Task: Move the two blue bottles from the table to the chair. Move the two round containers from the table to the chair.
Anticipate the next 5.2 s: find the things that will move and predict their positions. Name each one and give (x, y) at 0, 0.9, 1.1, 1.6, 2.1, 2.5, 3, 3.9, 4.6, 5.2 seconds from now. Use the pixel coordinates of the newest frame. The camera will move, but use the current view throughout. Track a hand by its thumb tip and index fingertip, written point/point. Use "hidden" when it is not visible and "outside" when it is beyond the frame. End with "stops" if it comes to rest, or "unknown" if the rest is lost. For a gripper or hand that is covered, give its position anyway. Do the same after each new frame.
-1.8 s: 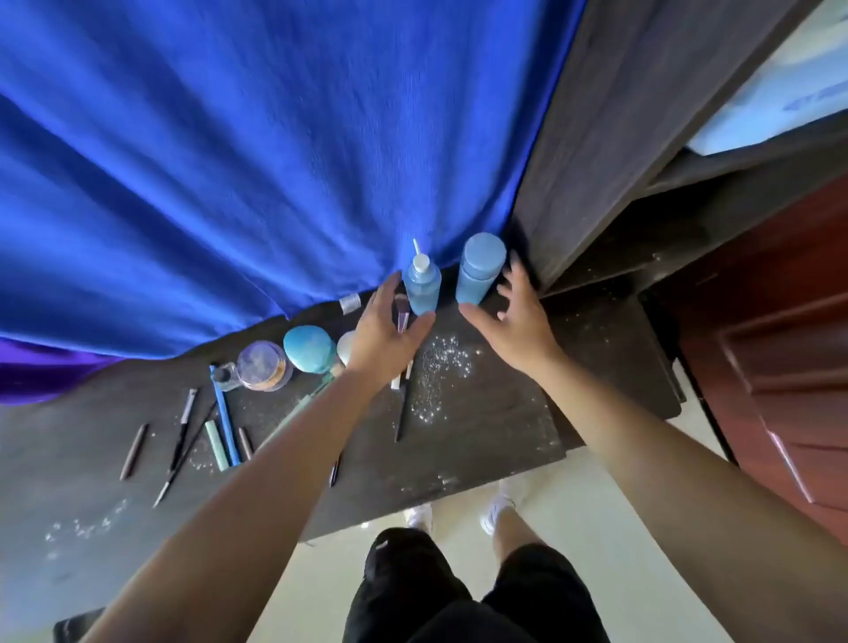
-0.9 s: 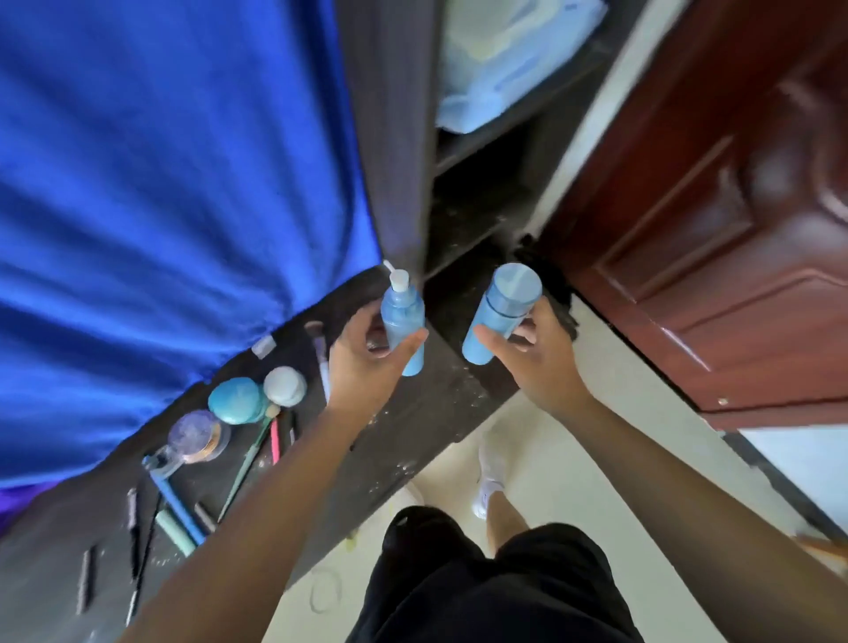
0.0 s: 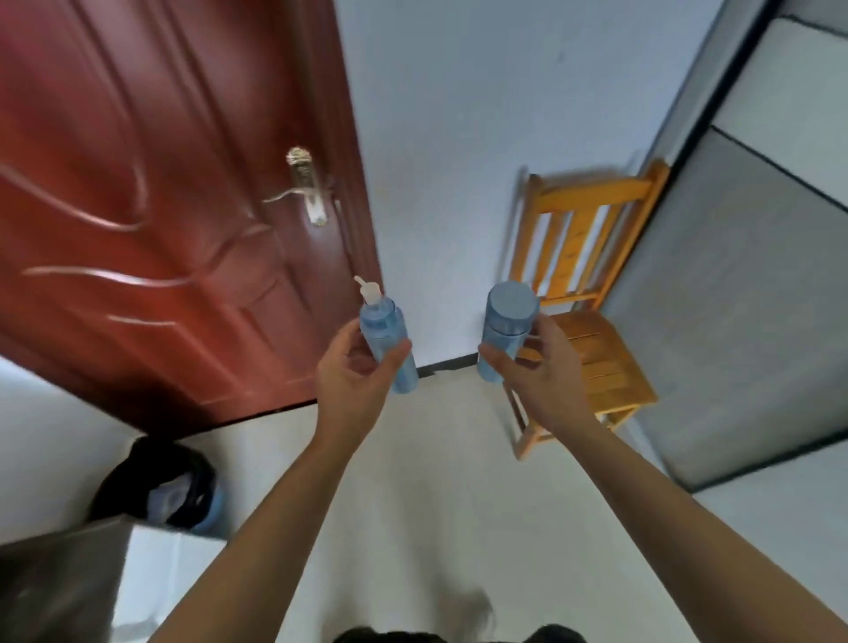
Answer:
blue pump bottle: (386, 338) (575, 215) (578, 230) (544, 296) (534, 321) stops
blue bottle with wide cap: (506, 329) (650, 210) (641, 223) (588, 289) (557, 317) stops
left hand: (405, 346)/(382, 322) (588, 215)/(566, 206) (591, 227)/(565, 225) (554, 299)/(537, 292) (543, 326)/(530, 316) (541, 318)/(521, 309) (539, 175)/(515, 155) outside unknown
right hand: (486, 343)/(511, 309) (633, 218)/(653, 203) (626, 231)/(637, 220) (579, 298)/(586, 283) (550, 328)/(555, 313) (580, 314)/(588, 297) (608, 163)/(614, 136) (195, 536)/(87, 443) outside outside

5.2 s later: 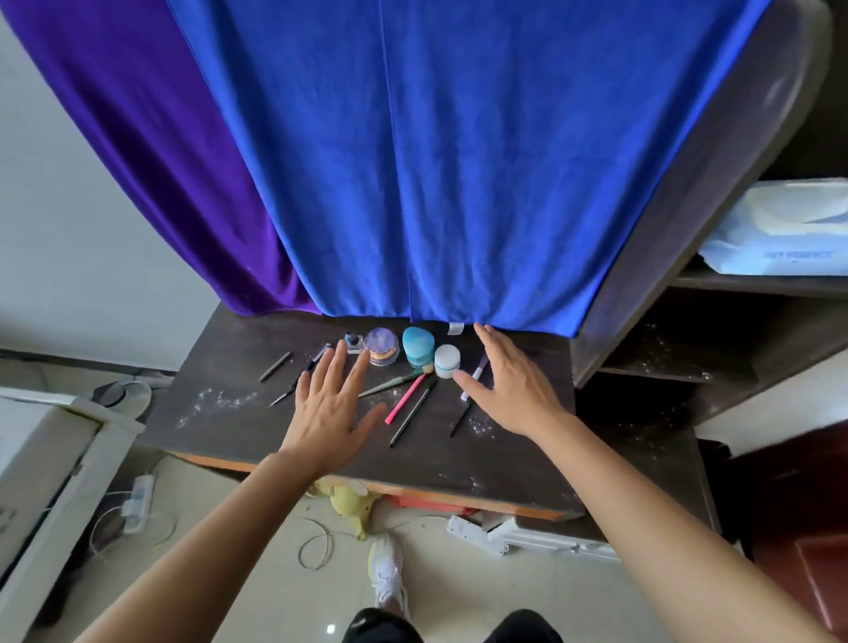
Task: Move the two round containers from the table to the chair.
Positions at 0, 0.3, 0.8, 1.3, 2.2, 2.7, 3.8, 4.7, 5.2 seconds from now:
round jar with rose-gold lid: (382, 346) (382, 346) (383, 346) (373, 312) outside hidden hidden hidden hidden
rounded teal container: (419, 346) (419, 346) (419, 345) (447, 310) hidden hidden hidden hidden hidden
left hand: (383, 401)/(363, 346) (373, 373)/(364, 330) (390, 359)/(375, 330) (389, 327)/(365, 284) outside unknown
right hand: (456, 370)/(481, 320) (422, 357)/(446, 321) (404, 362)/(431, 333) (425, 330)/(455, 299) unknown

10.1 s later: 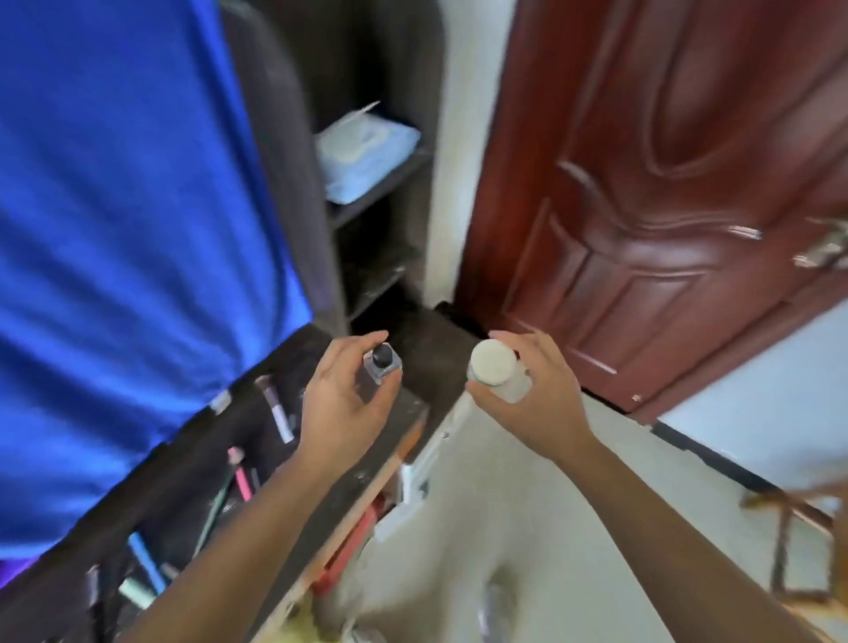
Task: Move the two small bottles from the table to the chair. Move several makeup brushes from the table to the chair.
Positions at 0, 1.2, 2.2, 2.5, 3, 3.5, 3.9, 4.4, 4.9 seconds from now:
small glass bottle with black cap: (382, 361) outside outside outside outside outside hidden hidden hidden
small white jar: (493, 365) outside outside outside outside outside hidden hidden hidden
left hand: (393, 375)/(386, 339) outside outside outside outside outside outside outside (386, 442)/(265, 442)
right hand: (471, 388)/(492, 336) outside outside outside outside outside outside outside (426, 330)/(394, 253)

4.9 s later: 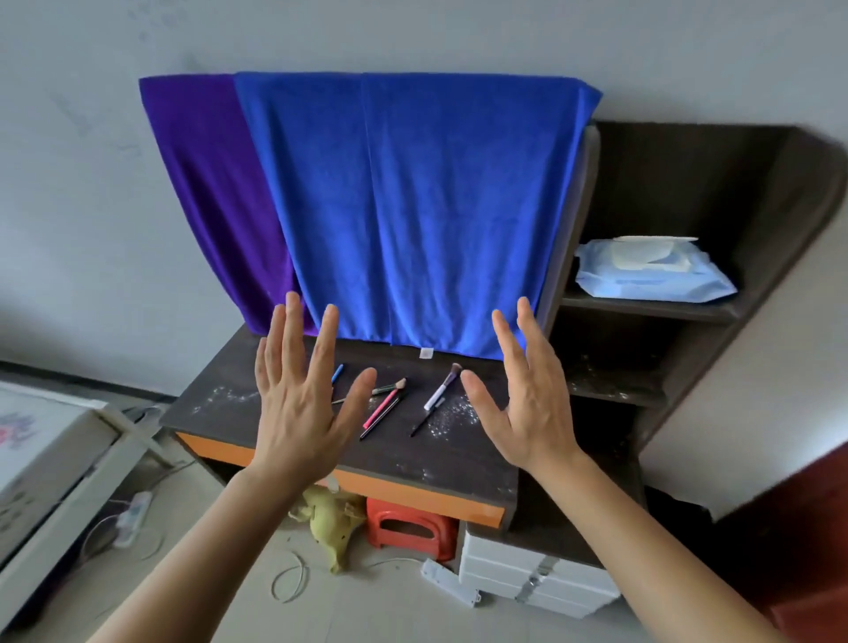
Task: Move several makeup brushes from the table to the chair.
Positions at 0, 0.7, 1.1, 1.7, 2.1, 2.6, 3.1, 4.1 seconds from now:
pink and black makeup pencils: (380, 411) (380, 411) (380, 411) (380, 411) (394, 401) (415, 310) (475, 336) hidden
white makeup brush and thin black pencil: (436, 396) (436, 396) (435, 395) (433, 392) (434, 405) (473, 336) (529, 437) hidden
left hand: (365, 371)/(330, 308) (294, 292)/(281, 260) (331, 338)/(326, 317) (381, 411)/(379, 405) (382, 412)/(383, 408) (408, 325)/(405, 320) (463, 351)/(460, 340) unknown
right hand: (469, 368)/(500, 309) (353, 283)/(376, 254) (389, 341)/(417, 319) (426, 396)/(441, 397) (431, 413)/(434, 415) (465, 346)/(468, 345) (515, 438)/(510, 437) unknown

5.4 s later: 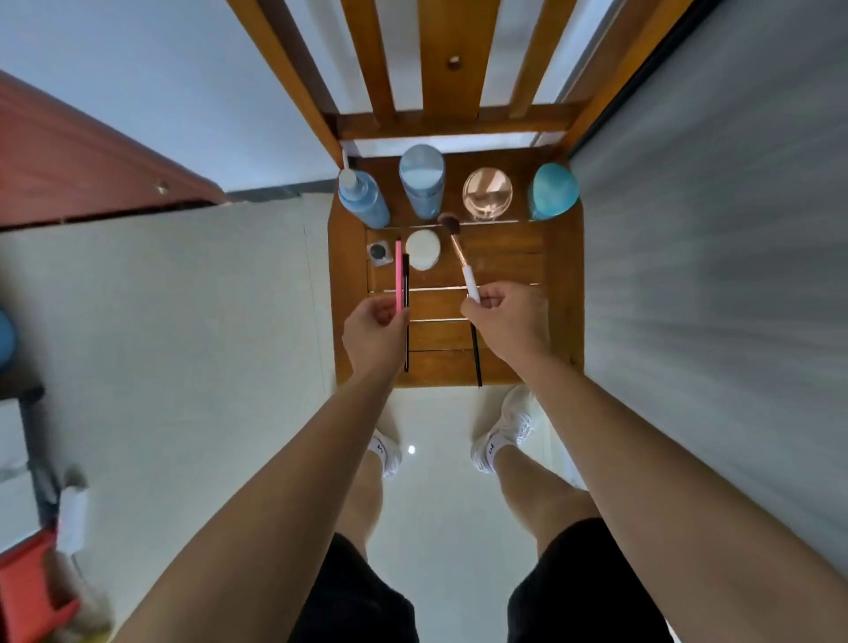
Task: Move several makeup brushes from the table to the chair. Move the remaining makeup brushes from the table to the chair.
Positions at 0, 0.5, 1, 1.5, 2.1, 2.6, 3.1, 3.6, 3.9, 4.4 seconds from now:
pink and black makeup pencils: (401, 298) (399, 278) (399, 278) hidden hidden hidden hidden hidden hidden hidden
left hand: (406, 302)/(398, 297) (393, 287)/(359, 260) unknown
right hand: (460, 296)/(468, 295) (464, 287)/(493, 254) unknown

